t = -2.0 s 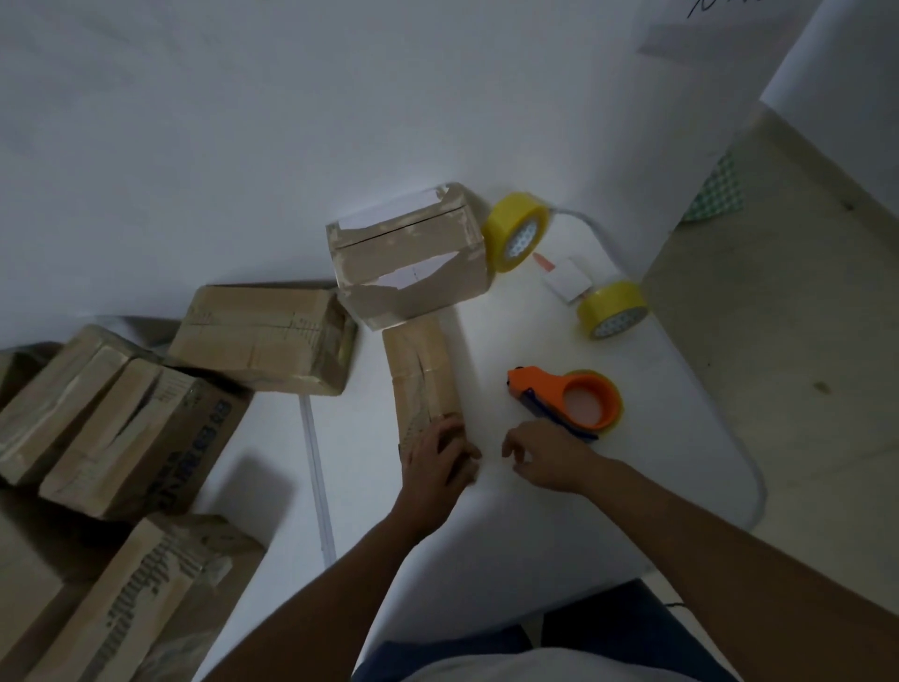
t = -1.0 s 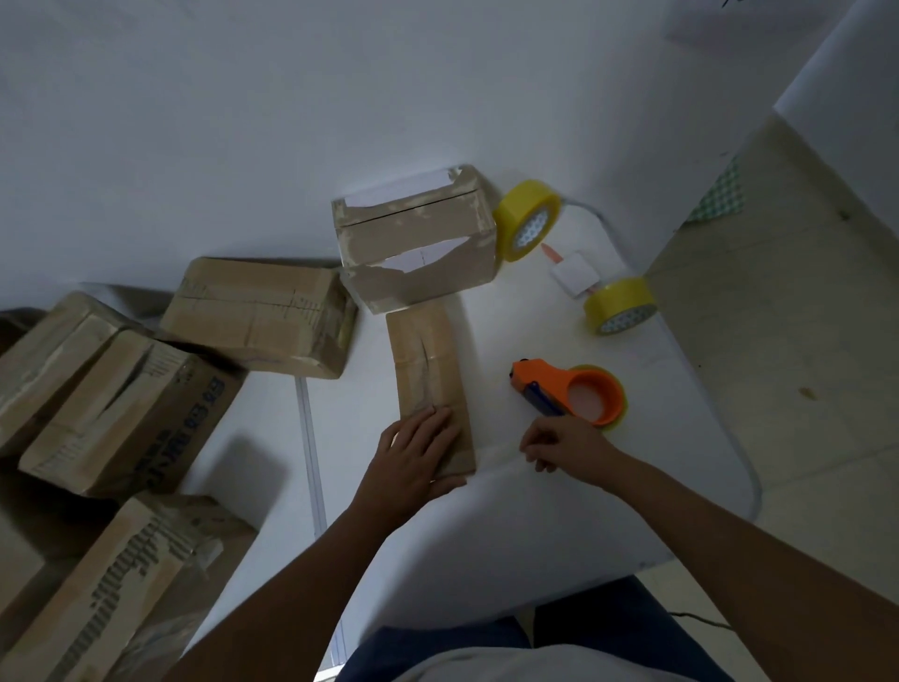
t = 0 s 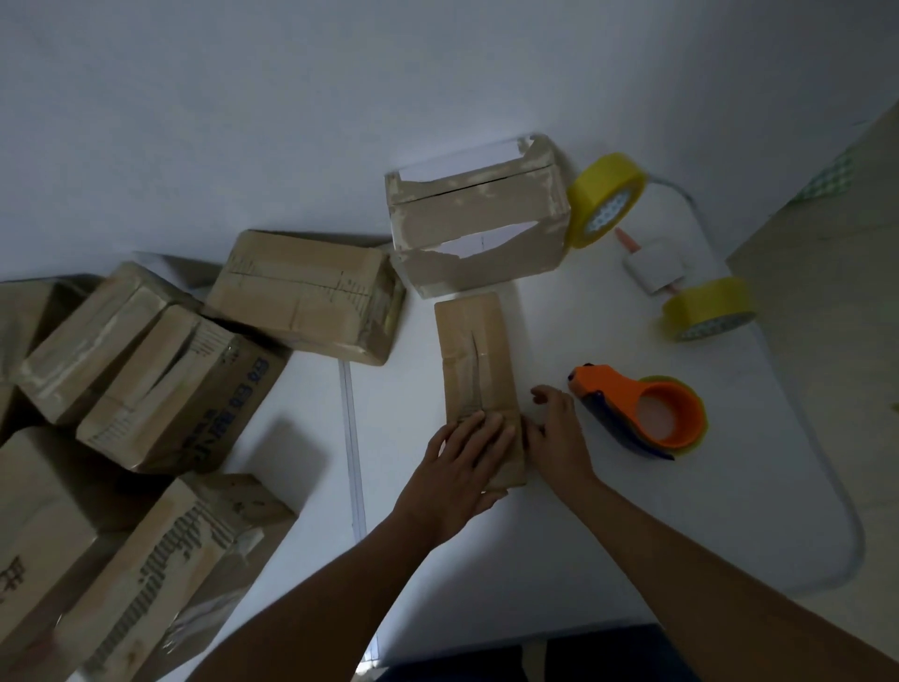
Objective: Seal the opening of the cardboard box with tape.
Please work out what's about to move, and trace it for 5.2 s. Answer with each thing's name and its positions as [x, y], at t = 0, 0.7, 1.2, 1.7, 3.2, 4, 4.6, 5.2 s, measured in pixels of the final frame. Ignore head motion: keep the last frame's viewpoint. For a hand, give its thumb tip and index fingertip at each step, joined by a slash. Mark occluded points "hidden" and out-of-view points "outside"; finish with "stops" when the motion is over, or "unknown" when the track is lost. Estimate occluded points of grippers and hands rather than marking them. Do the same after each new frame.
narrow brown cardboard box: [480, 389] [476, 393] [472, 400] [466, 401] [474, 405] [480, 405] [463, 433] [464, 460]
left hand: [502, 489]/[502, 428] [503, 487]/[499, 429] [489, 427]/[493, 407] [410, 484]/[441, 490] [417, 480]/[423, 462] [471, 500]/[454, 456] [466, 474]/[461, 403] [500, 529]/[446, 438]
right hand: [527, 416]/[532, 392] [495, 463]/[509, 418] [523, 460]/[524, 434] [470, 488]/[462, 432] [476, 497]/[475, 445] [476, 509]/[470, 446] [540, 474]/[547, 431] [513, 508]/[518, 462]

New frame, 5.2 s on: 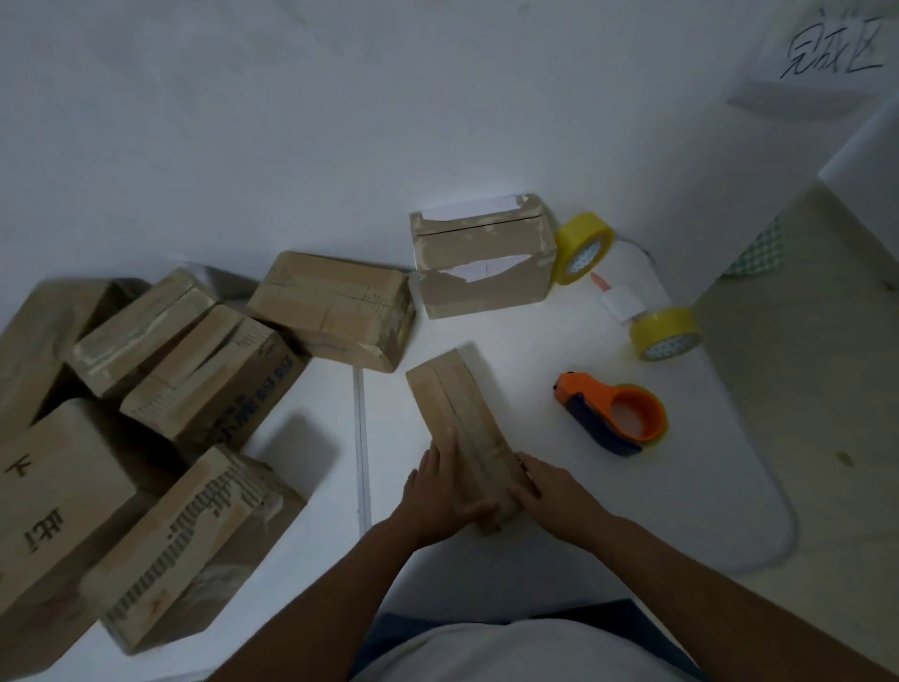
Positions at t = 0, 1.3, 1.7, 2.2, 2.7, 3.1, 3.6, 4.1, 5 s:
narrow brown cardboard box: [468, 439] [488, 364] stops
orange and blue tape dispenser: [610, 412] [607, 402] [583, 425] [584, 445] [592, 442] [587, 430] [576, 422] [555, 440] [558, 438]
left hand: [497, 502]/[450, 427] [488, 447]/[505, 400] [534, 372]/[539, 392] [532, 404]/[542, 413] [445, 412]/[456, 420] [457, 434]/[458, 432] [471, 430]/[449, 427] [455, 426]/[439, 426] [418, 401]/[399, 367]
right hand: [508, 484]/[512, 451] [611, 412]/[615, 410] [609, 412]/[601, 422] [589, 420]/[599, 438] [584, 417]/[614, 430] [571, 406]/[606, 414] [554, 401]/[599, 408] [540, 416]/[575, 431] [542, 415]/[575, 427]

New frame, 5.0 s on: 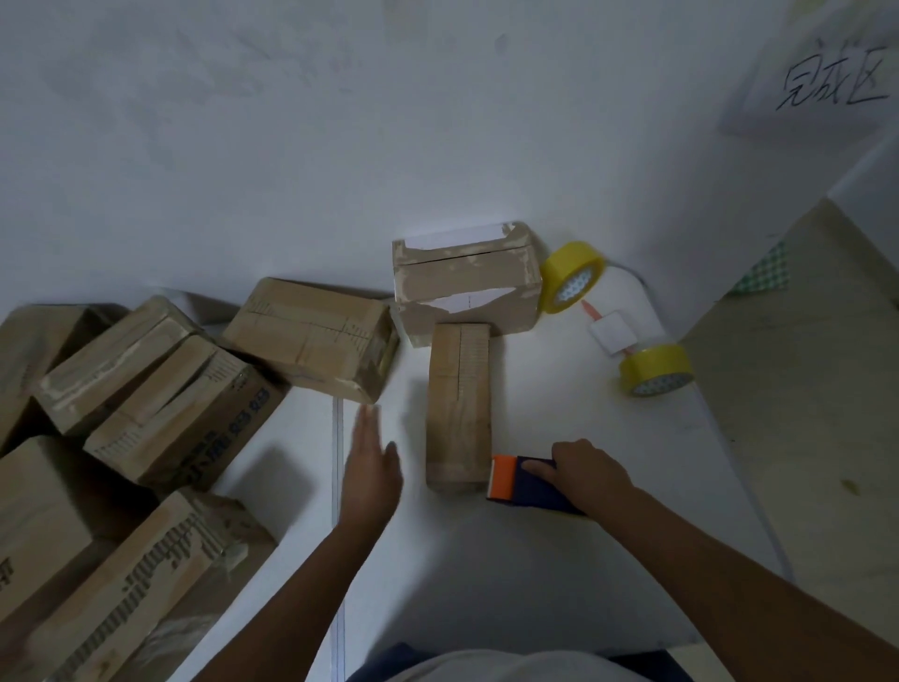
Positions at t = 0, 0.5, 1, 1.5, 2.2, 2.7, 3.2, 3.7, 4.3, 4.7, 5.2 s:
orange and blue tape dispenser: [539, 484] [546, 487] [568, 485] [567, 482] [598, 427] [589, 440] stops
left hand: [393, 443]/[374, 406] [470, 459]/[470, 419] [472, 457]/[471, 416] [493, 465]/[503, 455] [492, 465]/[505, 455] [494, 467]/[502, 452] [495, 469]/[495, 446] [491, 480]/[496, 448] [490, 494]/[484, 435] [484, 492]/[479, 440] [482, 494]/[479, 439]
right hand: [522, 460]/[558, 471] [537, 466]/[570, 473] [556, 462]/[592, 470] [569, 475]/[587, 463] [600, 442]/[606, 422] [527, 476]/[509, 446] [526, 479]/[504, 452] [525, 476]/[520, 461] [522, 472]/[519, 474] [512, 459]/[506, 463] [521, 443]/[510, 429]

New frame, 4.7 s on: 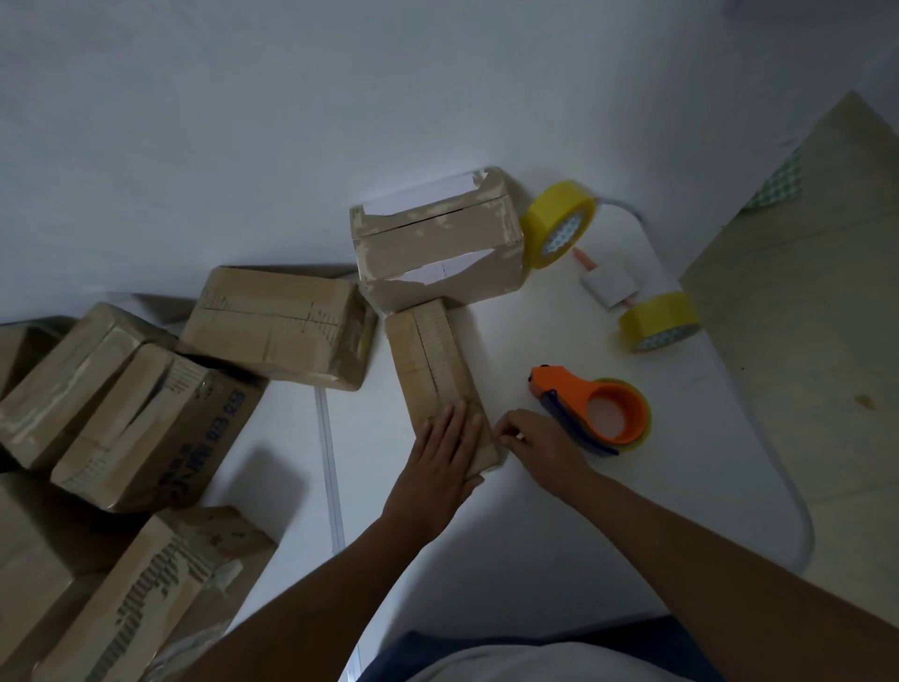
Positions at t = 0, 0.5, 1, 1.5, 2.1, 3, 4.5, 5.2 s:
narrow brown cardboard box: [440, 387] [438, 388] [445, 389] [440, 397] [448, 403] [452, 399] [441, 416] [327, 447]
left hand: [481, 475]/[471, 421] [480, 477]/[471, 419] [480, 480]/[475, 422] [385, 447]/[388, 437] [408, 496]/[417, 496] [427, 480]/[428, 475] [399, 469]/[387, 427] [366, 489]/[367, 421]
right hand: [508, 439]/[502, 443] [516, 420]/[504, 405] [524, 461]/[501, 444] [459, 480]/[449, 428] [438, 499]/[449, 447] [447, 498]/[444, 442] [458, 448]/[472, 413] [398, 453]/[406, 443]

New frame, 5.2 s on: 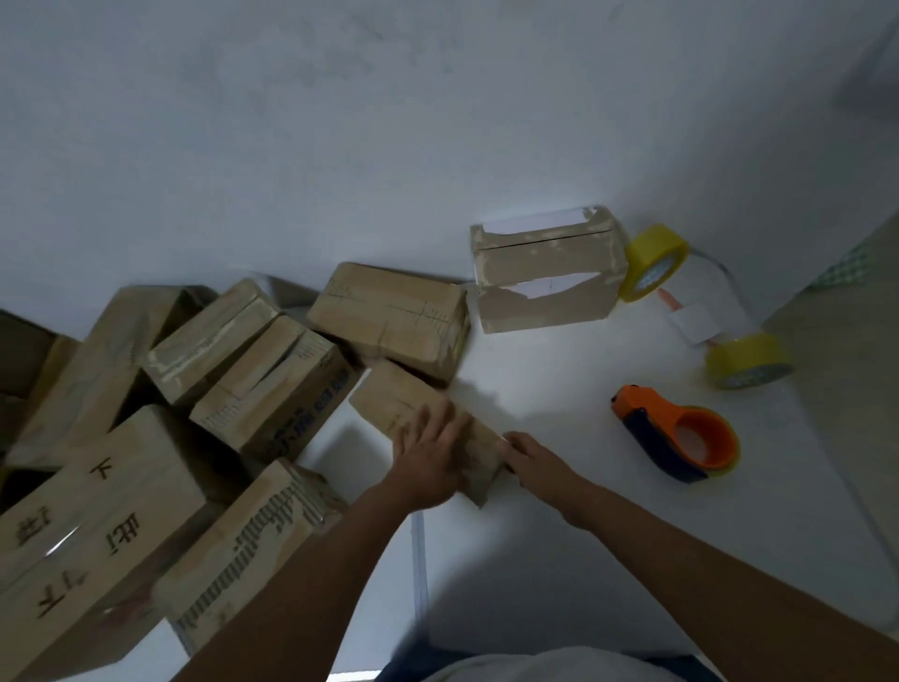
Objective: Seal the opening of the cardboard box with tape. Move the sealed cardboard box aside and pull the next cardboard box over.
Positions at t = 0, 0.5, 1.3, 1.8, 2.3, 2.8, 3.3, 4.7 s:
narrow brown cardboard box: [426, 429] [383, 433] [391, 428] stops
cardboard box with torn white labels: [546, 269] [546, 269] [554, 259] [551, 258] [562, 288] [585, 353] [600, 375] [642, 443]
orange and blue tape dispenser: [676, 433] [676, 433] [677, 370] [683, 309] [685, 301] [692, 324] [700, 354] [679, 397]
left hand: [457, 473]/[465, 410] [489, 459]/[481, 417] [561, 306]/[560, 245] [556, 287]/[560, 248] [558, 319]/[573, 294] [555, 382]/[586, 348] [583, 388]/[575, 340] [587, 347]/[602, 381]
right hand: [499, 440]/[499, 435] [579, 431]/[574, 421] [719, 378]/[711, 391] [719, 311]/[710, 329] [722, 300]/[715, 321] [741, 321]/[732, 342] [739, 321]/[754, 367] [706, 357]/[736, 408]

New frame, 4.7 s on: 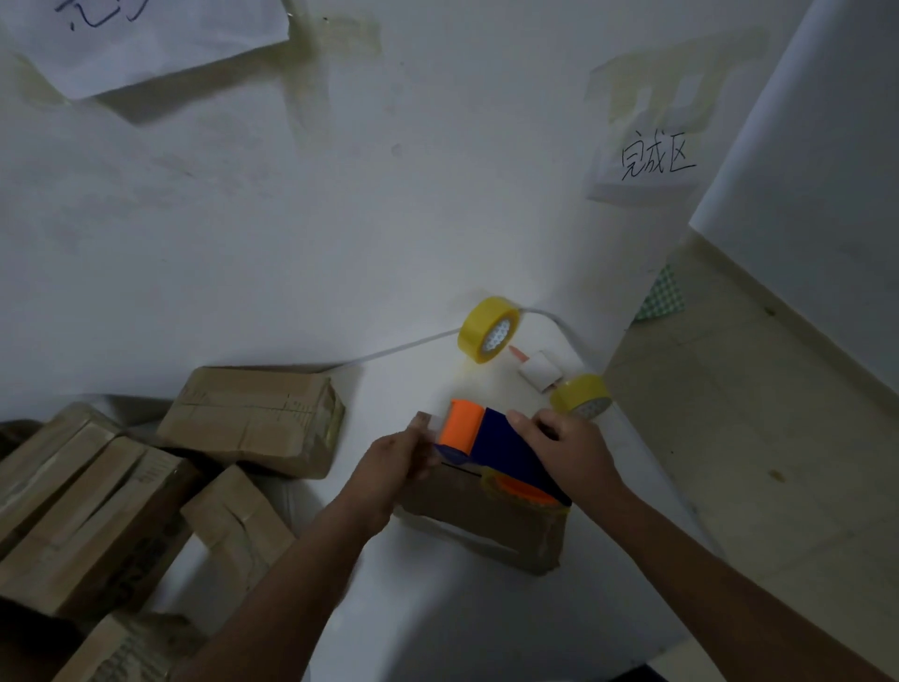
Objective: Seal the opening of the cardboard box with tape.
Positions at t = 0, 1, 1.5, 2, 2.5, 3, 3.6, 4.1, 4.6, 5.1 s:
cardboard box with torn white labels: [480, 499] [480, 499] [480, 499] [475, 492] [478, 490] [481, 496] [498, 491] [458, 471] [461, 468] [450, 458]
orange and blue tape dispenser: [503, 450] [501, 461] [518, 464] [509, 463] [508, 464] [517, 468] [599, 504] [542, 494] [554, 508] [569, 523]
left hand: [424, 419]/[444, 447] [427, 435]/[440, 440] [370, 430]/[369, 435] [397, 461]/[405, 462] [394, 436]/[415, 451] [438, 518]/[450, 415] [434, 515]/[446, 416] [411, 470]/[421, 399] [449, 439]/[421, 398] unknown
right hand: [511, 412]/[544, 450] [506, 424]/[535, 457] [514, 426]/[547, 451] [505, 428]/[542, 452] [502, 426]/[540, 451] [502, 424]/[546, 449] [581, 468]/[619, 491] [531, 455]/[572, 486] [549, 472]/[586, 507] [568, 490]/[596, 526]

